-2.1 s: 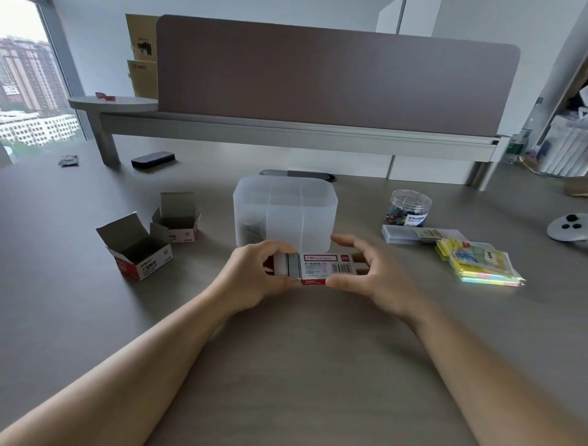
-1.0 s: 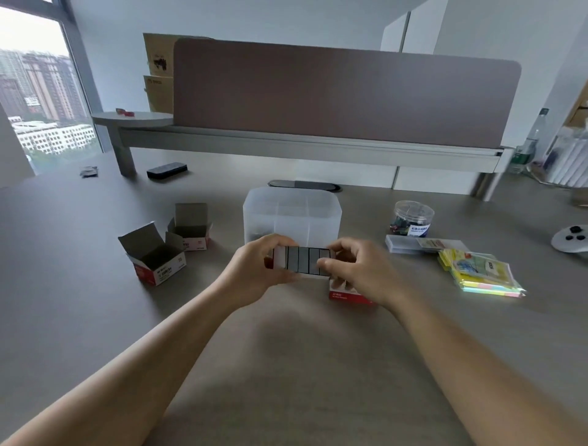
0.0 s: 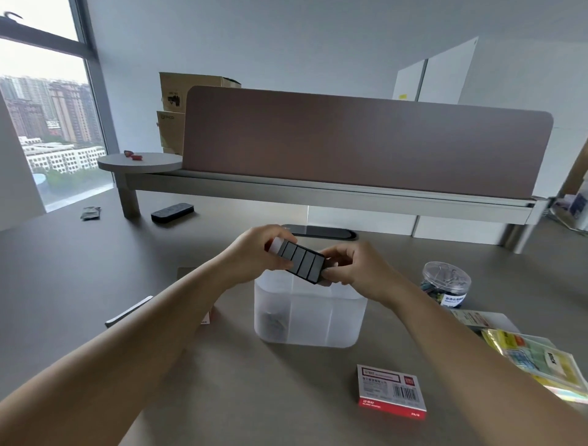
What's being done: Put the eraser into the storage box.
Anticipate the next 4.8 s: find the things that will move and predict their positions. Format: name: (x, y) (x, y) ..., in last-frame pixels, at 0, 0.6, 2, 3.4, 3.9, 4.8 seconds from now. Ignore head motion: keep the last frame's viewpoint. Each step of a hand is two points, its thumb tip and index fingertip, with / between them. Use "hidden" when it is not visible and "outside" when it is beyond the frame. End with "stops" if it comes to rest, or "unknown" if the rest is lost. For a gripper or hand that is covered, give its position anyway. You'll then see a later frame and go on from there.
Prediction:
cardboard staple tray: (300, 260) (299, 267) (304, 265) (309, 263) (310, 265) (310, 254)
strips of staples: (302, 261) (301, 267) (304, 267) (310, 266) (313, 282) (305, 326)
left hand: (291, 262)/(298, 243) (288, 265)/(299, 246) (294, 257)/(314, 236) (303, 246)/(316, 222) (298, 252)/(312, 226) (293, 245)/(300, 212)
right hand: (315, 270)/(311, 262) (321, 278)/(309, 265) (323, 271)/(311, 270) (327, 270)/(315, 267) (331, 271)/(318, 272) (333, 243)/(325, 239)

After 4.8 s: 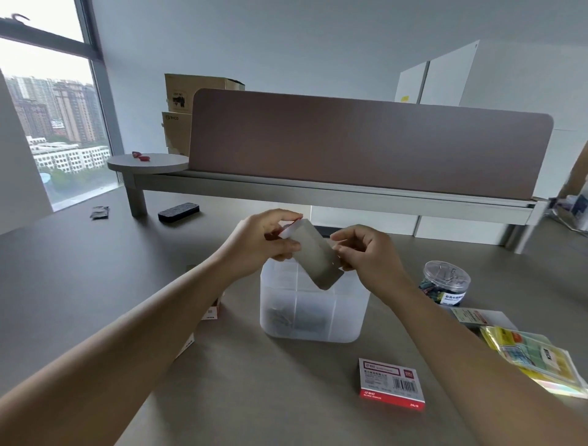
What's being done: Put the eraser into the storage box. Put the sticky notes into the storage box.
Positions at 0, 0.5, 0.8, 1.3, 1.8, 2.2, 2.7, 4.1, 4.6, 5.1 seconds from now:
red and white staple box sleeve: (390, 383) (390, 383) (325, 394) (198, 330) (203, 322) stops
cardboard staple tray: (313, 253) (276, 354) (204, 369) (156, 321) (143, 320) stops
small clear packet with yellow header: (530, 353) (530, 353) (530, 353) (530, 353) (530, 353) (530, 353) (478, 353) (385, 394) (369, 368) (373, 368)
left hand: (297, 244)/(304, 212) (266, 370)/(250, 343) (199, 390)/(166, 371) (148, 337)/(118, 333) (200, 399)/(187, 323) (400, 441)/(380, 363) (425, 437)/(389, 354) (386, 372)/(392, 364) (368, 342)/(363, 320) (366, 339)/(367, 323)
right hand: (336, 242)/(329, 237) (353, 364)/(355, 338) (312, 419)/(313, 368) (187, 363)/(196, 314) (252, 410)/(255, 359) (455, 382)/(457, 342) (494, 362)/(480, 342) (399, 362)/(395, 358) (408, 354)/(415, 369) (425, 355)/(431, 369)

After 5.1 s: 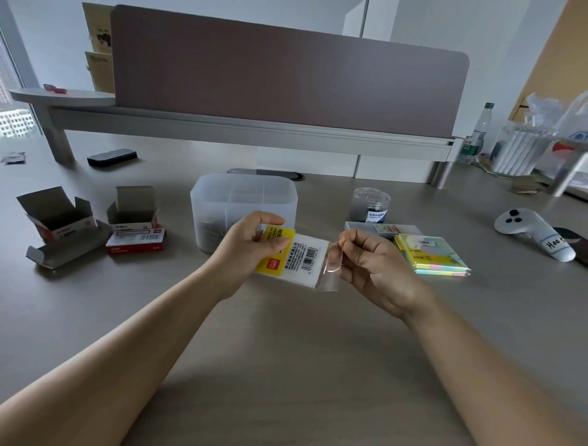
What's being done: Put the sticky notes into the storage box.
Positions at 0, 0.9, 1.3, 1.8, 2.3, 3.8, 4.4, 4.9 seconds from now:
small clear packet with yellow header: (292, 257) (293, 249) (294, 254) (252, 247) (218, 280) (196, 275) stops
card of multicolored index tabs: hidden hidden (327, 256) (312, 244) (311, 248) (282, 176) (279, 177) (272, 214)
left hand: (288, 236)/(287, 219) (287, 233)/(282, 207) (287, 241)/(286, 220) (245, 230)/(241, 210) (220, 254)/(215, 235) (249, 222)/(241, 182) (250, 224)/(241, 183) (250, 227)/(239, 182)
right hand: (336, 242)/(336, 247) (314, 252)/(312, 249) (314, 257)/(316, 257) (325, 239)/(326, 243) (323, 238)/(327, 235) (294, 174)/(284, 147) (292, 168)/(276, 145) (274, 195)/(273, 182)

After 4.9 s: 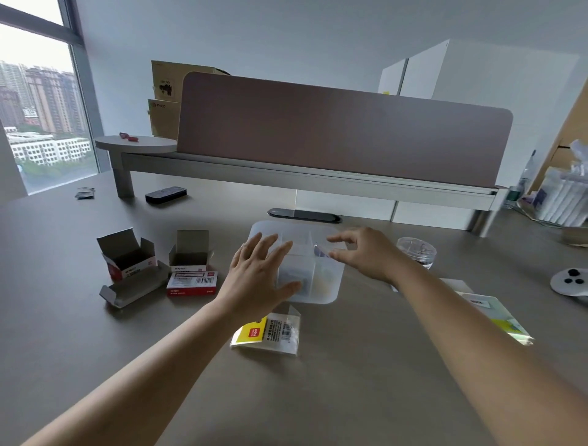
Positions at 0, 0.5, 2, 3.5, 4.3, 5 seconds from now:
clear sticky note packet with narrow yellow header: (494, 315) (481, 317) (340, 327) (309, 312) (276, 233) (260, 198)
left hand: (301, 279)/(292, 233) (401, 357)/(388, 302) (338, 311)/(332, 294) (306, 297)/(299, 284) (273, 223)/(261, 209) (258, 191)/(247, 180)
right hand: (326, 249)/(323, 233) (464, 330)/(468, 298) (367, 298)/(359, 295) (344, 301)/(347, 301) (296, 213)/(301, 221) (310, 180)/(311, 185)

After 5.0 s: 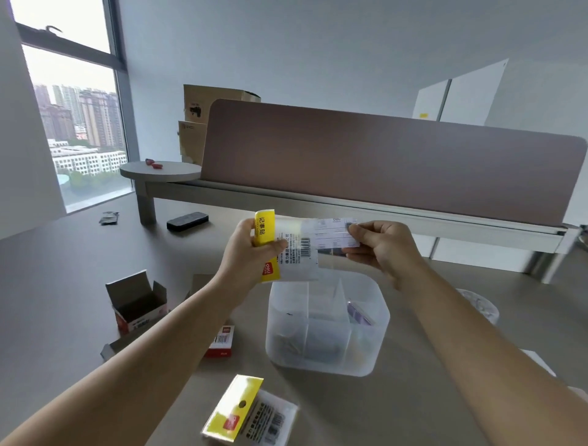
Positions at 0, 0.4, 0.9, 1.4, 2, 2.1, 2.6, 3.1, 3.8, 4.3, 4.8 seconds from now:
small clear packet with yellow header: (250, 415) (250, 415) (250, 415) (250, 415) (250, 415) (250, 415) (250, 415) (250, 415) (250, 415) (250, 415) (228, 398)
clear sticky note packet with narrow yellow header: (287, 247) (260, 242) (273, 249) (291, 244) (290, 239) (289, 239) (261, 238) (265, 241) (255, 275) (242, 392) (154, 375)
yellow and pink sticky note strips: (331, 234) (337, 258) (323, 280) (322, 285) (322, 285) (322, 285) (322, 285) hidden hidden hidden hidden
green and blue sticky note strips: hidden hidden hidden hidden hidden hidden (336, 238) (331, 271) (323, 292) stops
left hand: (283, 236)/(271, 222) (259, 230)/(246, 220) (274, 237)/(259, 226) (292, 236)/(275, 222) (292, 231)/(277, 216) (292, 231)/(276, 216) (262, 227)/(246, 220) (270, 231)/(250, 222) (260, 275)/(233, 244) (231, 402)/(208, 332) outside/(237, 368)
right hand: (345, 225)/(346, 231) (345, 240)/(344, 243) (316, 266)/(319, 253) (312, 242)/(308, 238) (310, 242)/(309, 245) (313, 240)/(312, 244) (350, 222)/(348, 230) (334, 245)/(335, 252) (324, 273)/(325, 252) outside/(311, 406) outside/(330, 418)

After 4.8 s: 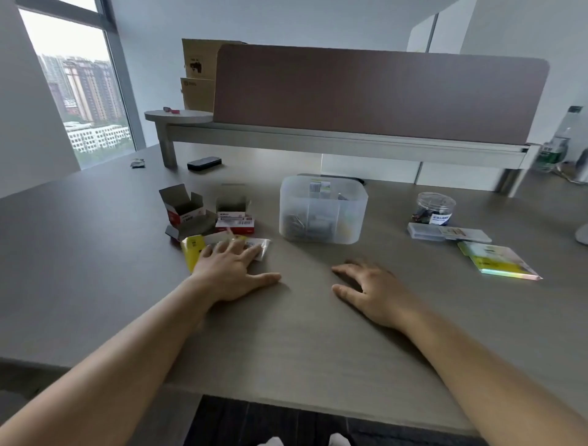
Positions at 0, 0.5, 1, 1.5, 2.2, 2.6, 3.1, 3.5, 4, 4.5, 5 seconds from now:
small clear packet with yellow header: (258, 248) (252, 245) (248, 240) stops
clear sticky note packet with narrow yellow header: (204, 248) (206, 233) (198, 248) stops
sticky note packet with wide yellow header: (499, 260) (499, 260) (499, 260) (498, 260) (373, 257) (351, 253) (344, 250) (346, 246) (333, 223) (321, 180) (308, 170)
left hand: (278, 273)/(262, 238) (270, 266)/(257, 212) (265, 252)/(253, 214) (371, 284)/(362, 251) (381, 271)/(378, 231) (352, 223)/(350, 232) (340, 216)/(345, 223) (339, 215)/(336, 227) (322, 191)/(328, 198) (310, 142)/(313, 152) (297, 133)/(299, 144)
right hand: (328, 280)/(326, 259) (342, 285)/(349, 263) (343, 279)/(350, 265) (450, 266)/(479, 244) (399, 252)/(390, 251) (381, 227)/(375, 221) (383, 224)/(387, 227) (372, 234)/(393, 221) (380, 206)/(375, 203) (341, 151)/(345, 157) (326, 139)/(330, 145)

